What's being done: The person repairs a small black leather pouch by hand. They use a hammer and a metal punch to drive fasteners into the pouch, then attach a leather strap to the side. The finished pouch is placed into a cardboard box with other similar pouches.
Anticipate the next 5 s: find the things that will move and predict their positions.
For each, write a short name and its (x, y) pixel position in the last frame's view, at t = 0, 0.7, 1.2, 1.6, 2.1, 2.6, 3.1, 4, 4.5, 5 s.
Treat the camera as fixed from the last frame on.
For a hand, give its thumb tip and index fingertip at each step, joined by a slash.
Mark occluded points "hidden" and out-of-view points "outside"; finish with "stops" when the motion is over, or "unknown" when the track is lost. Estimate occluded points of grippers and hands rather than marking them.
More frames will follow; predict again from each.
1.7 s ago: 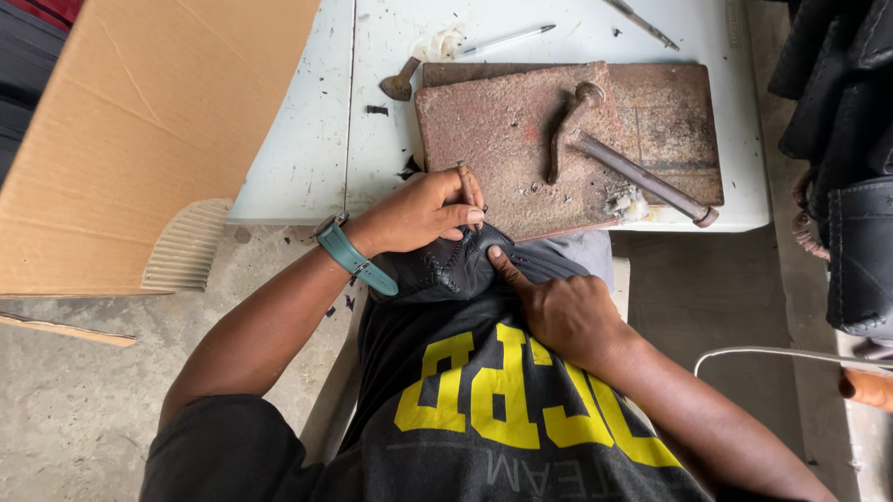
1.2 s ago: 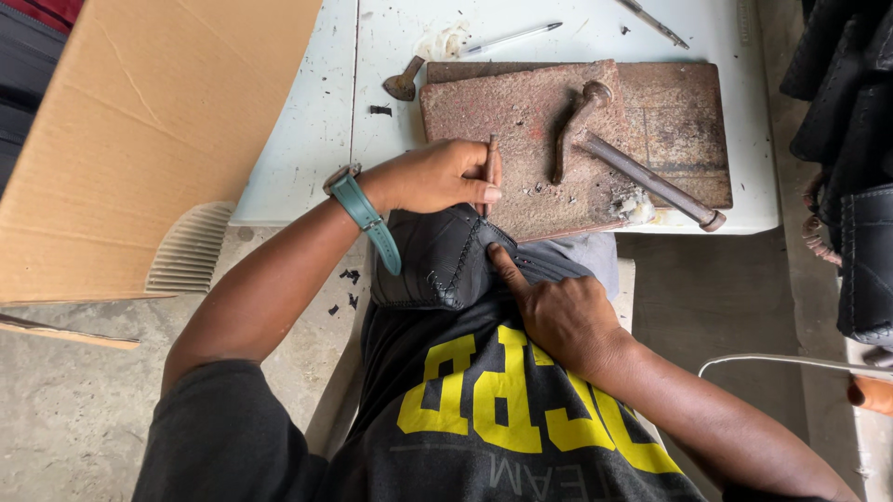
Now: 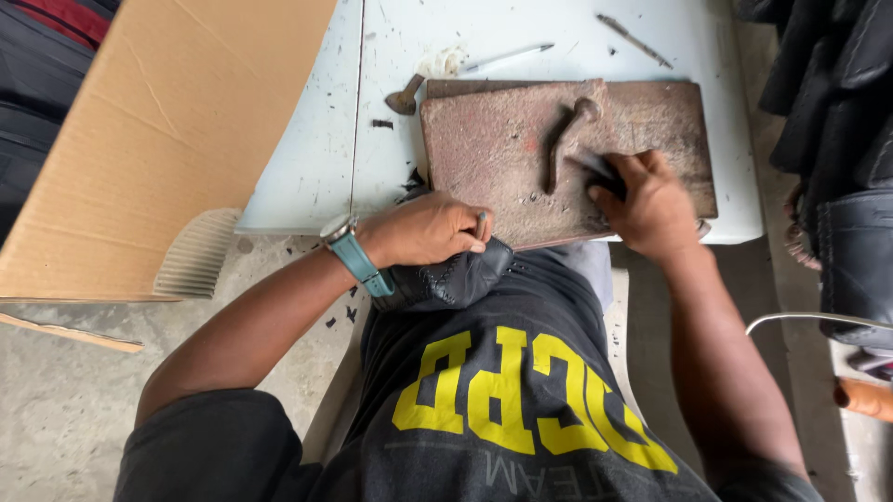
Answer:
black leather pouch: (444, 276) (452, 270) (444, 281) (441, 302) (408, 305) (401, 297) (392, 290) (477, 315) (413, 327) (450, 291)
thin metal punch: (481, 226) (482, 224) (482, 239) (456, 272) (368, 68) (358, 65) (355, 83) stops
metal claw hammer: (611, 173) (649, 161) (647, 164) (628, 183) (617, 183) stops
left hand: (483, 247)/(476, 242) (488, 242)/(477, 236) (488, 256)/(481, 249) (475, 288)/(475, 276) (393, 79)/(376, 102) (371, 78)/(357, 113) (436, 172)/(401, 157) (390, 247)/(419, 221) (413, 319)/(407, 278) (455, 276)/(441, 236)
right hand: (601, 189)/(615, 162) (644, 173)/(649, 152) (629, 174)/(636, 140) (563, 225)/(564, 183) (473, 316)/(473, 294) (460, 319)/(472, 304) (449, 308)/(469, 294) (545, 291)/(538, 269) (444, 315)/(473, 302) (483, 282)/(508, 280)

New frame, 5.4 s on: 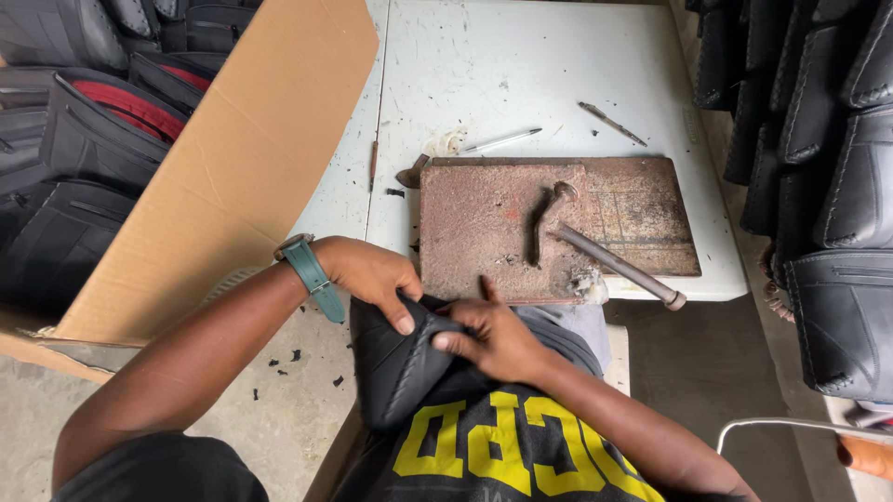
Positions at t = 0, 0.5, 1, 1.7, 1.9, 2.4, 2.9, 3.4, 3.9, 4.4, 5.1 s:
black leather pouch: (400, 358) (420, 350) (437, 321) (425, 318) (426, 316) (430, 308) (427, 310) (427, 309) (429, 321) stops
thin metal punch: (373, 165) (373, 165) (373, 165) (373, 165) (373, 165) (373, 165) (399, 156) (420, 201) (444, 237) (434, 240) (440, 249)
left hand: (404, 340)/(394, 322) (425, 304)/(407, 293) (449, 292)/(434, 270) (448, 276)/(443, 254) (453, 279)/(443, 252) (393, 192)/(365, 178) (386, 174)/(384, 167) (432, 228)/(439, 226) (457, 256)/(450, 249) (453, 259)/(447, 255) (455, 271)/(442, 267)
right hand: (434, 357)/(447, 350) (455, 333)/(470, 325) (482, 310)/(491, 297) (436, 323)/(446, 279) (447, 323)/(457, 293) (453, 337)/(458, 302) (446, 330)/(456, 292) (448, 326)/(455, 277) (468, 338)/(466, 309) stops

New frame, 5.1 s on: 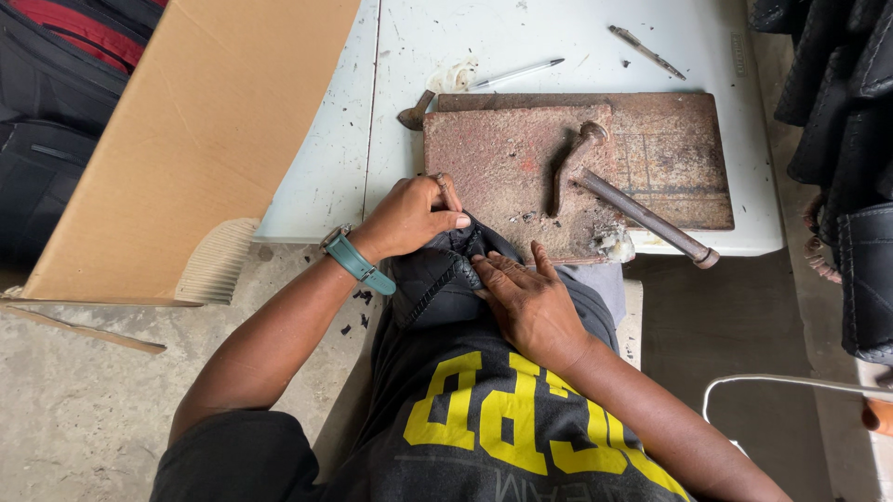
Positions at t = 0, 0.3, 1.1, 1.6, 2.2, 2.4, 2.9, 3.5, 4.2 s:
black leather pouch: (440, 276) (440, 277) (457, 275) (456, 272) (457, 272) (459, 276) (448, 278) (448, 281) (429, 278)
thin metal punch: (449, 197) (451, 197) (473, 214) (475, 211) (473, 211) (471, 216) (459, 194) (457, 248) (450, 200)
metal claw hammer: (619, 202) (619, 202) (634, 180) (625, 132) (632, 179) (626, 195) (644, 194) stops
left hand: (467, 221)/(452, 216) (470, 221)/(455, 216) (477, 236)/(463, 225) (481, 233)/(465, 227) (481, 235)/(469, 224) (475, 231)/(479, 222) (468, 211)/(457, 206) (466, 265)/(454, 265) (459, 221)/(455, 220)
right hand: (486, 297)/(477, 260) (486, 296)/(477, 259) (620, 187)/(633, 163) (621, 166)/(637, 150) (628, 190)/(623, 155) (625, 201)/(609, 167) (529, 295)/(497, 253) (529, 295)/(496, 259) (451, 311)/(448, 258)

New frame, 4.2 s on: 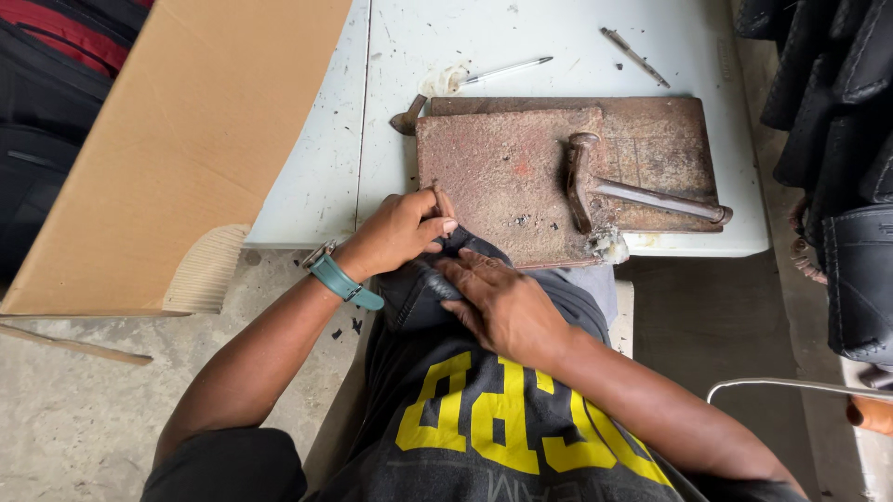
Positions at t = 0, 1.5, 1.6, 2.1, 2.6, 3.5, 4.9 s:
black leather pouch: (423, 282) (449, 286) (449, 283) (449, 283) (447, 283) (429, 289) (448, 278)
thin metal punch: (442, 204) (460, 228) (461, 227) (463, 221) (460, 215) (453, 208) (449, 210)
metal claw hammer: (636, 195) (639, 193) (637, 190) (740, 88) (629, 188) (640, 190) (640, 190)
left hand: (452, 224)/(447, 223) (464, 248)/(458, 238) (465, 248)/(459, 238) (464, 248)/(457, 237) (462, 240)/(467, 232) (459, 236)/(457, 228) (461, 233)/(457, 229)
right hand: (446, 315)/(442, 262) (621, 202)/(629, 175) (622, 193)/(631, 172) (622, 179)/(617, 172) (627, 196)/(621, 161) (478, 306)/(418, 270) (529, 226)/(525, 212)

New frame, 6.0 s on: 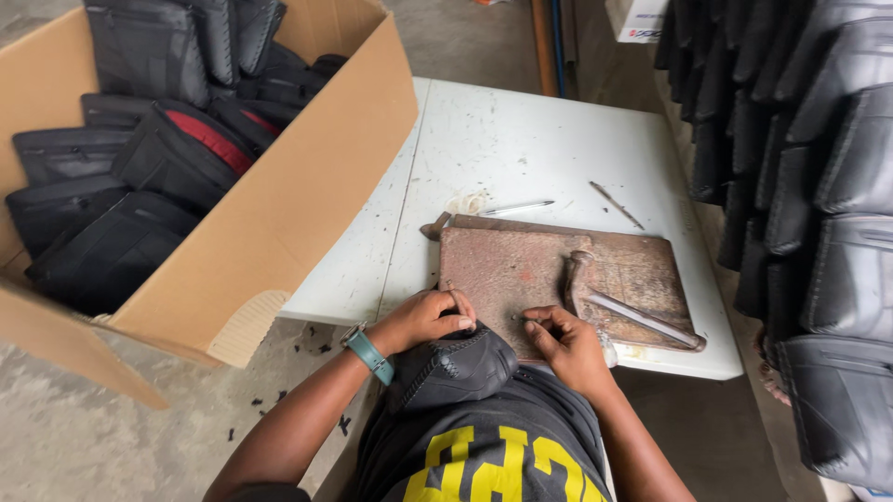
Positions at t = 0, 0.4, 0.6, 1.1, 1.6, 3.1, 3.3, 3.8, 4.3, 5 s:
black leather pouch: (453, 368) (451, 374) (448, 371) (446, 371) (434, 357) (461, 367) (456, 372) (449, 373) (439, 373) (438, 372)
thin metal punch: (460, 307) (458, 316) (454, 312) (449, 305) (432, 321) (481, 310) (487, 329) (472, 325) (447, 307) (469, 302)
left hand: (470, 322)/(468, 323) (466, 329)/(464, 332) (463, 329)/(463, 332) (463, 316)/(458, 318) (436, 337)/(417, 336) (478, 323)/(457, 325) (479, 340)/(456, 338) (476, 340)/(454, 334) (458, 306)/(464, 313) (476, 317)/(471, 311)
right hand: (529, 328)/(527, 317) (529, 331)/(526, 319) (514, 333)/(513, 315) (493, 362)/(493, 351) (456, 322)/(464, 323) (491, 349)/(499, 341) (493, 347)/(505, 347) (494, 344)/(505, 349) (491, 348)/(504, 349) (460, 376)/(466, 354)

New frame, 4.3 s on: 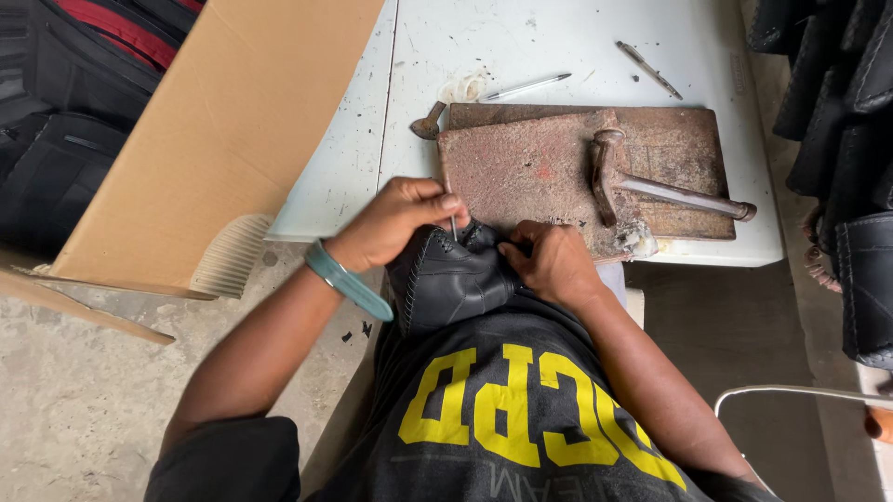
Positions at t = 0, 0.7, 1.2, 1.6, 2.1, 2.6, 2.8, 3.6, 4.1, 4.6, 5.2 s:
thin metal punch: (451, 209) (476, 201) (471, 199) (469, 200) (473, 202) (479, 210) (483, 219) (493, 232) (492, 233) (483, 228) (463, 207)
metal claw hammer: (660, 191) (660, 191) (660, 191) (660, 191) (660, 191) (660, 191) (657, 191) (604, 197) (641, 178) (631, 203) (637, 202)
left hand: (462, 206)/(470, 213) (484, 217)/(480, 211) (483, 220)/(475, 217) (477, 226)/(467, 220) (482, 225)/(477, 222) (482, 237)/(475, 232) (486, 243)/(483, 238) (493, 251)/(489, 247) (487, 252)/(480, 250) (488, 248)/(491, 247) (473, 212)/(461, 224)
right hand: (503, 249)/(517, 248) (470, 281)/(474, 258) (490, 303)/(475, 266) (491, 305)/(482, 263) (492, 303)/(483, 262) (506, 296)/(496, 264) (632, 220)/(637, 193) (627, 197)/(634, 161) (633, 205)/(642, 175) (630, 213)/(623, 177) (462, 312)/(473, 245)

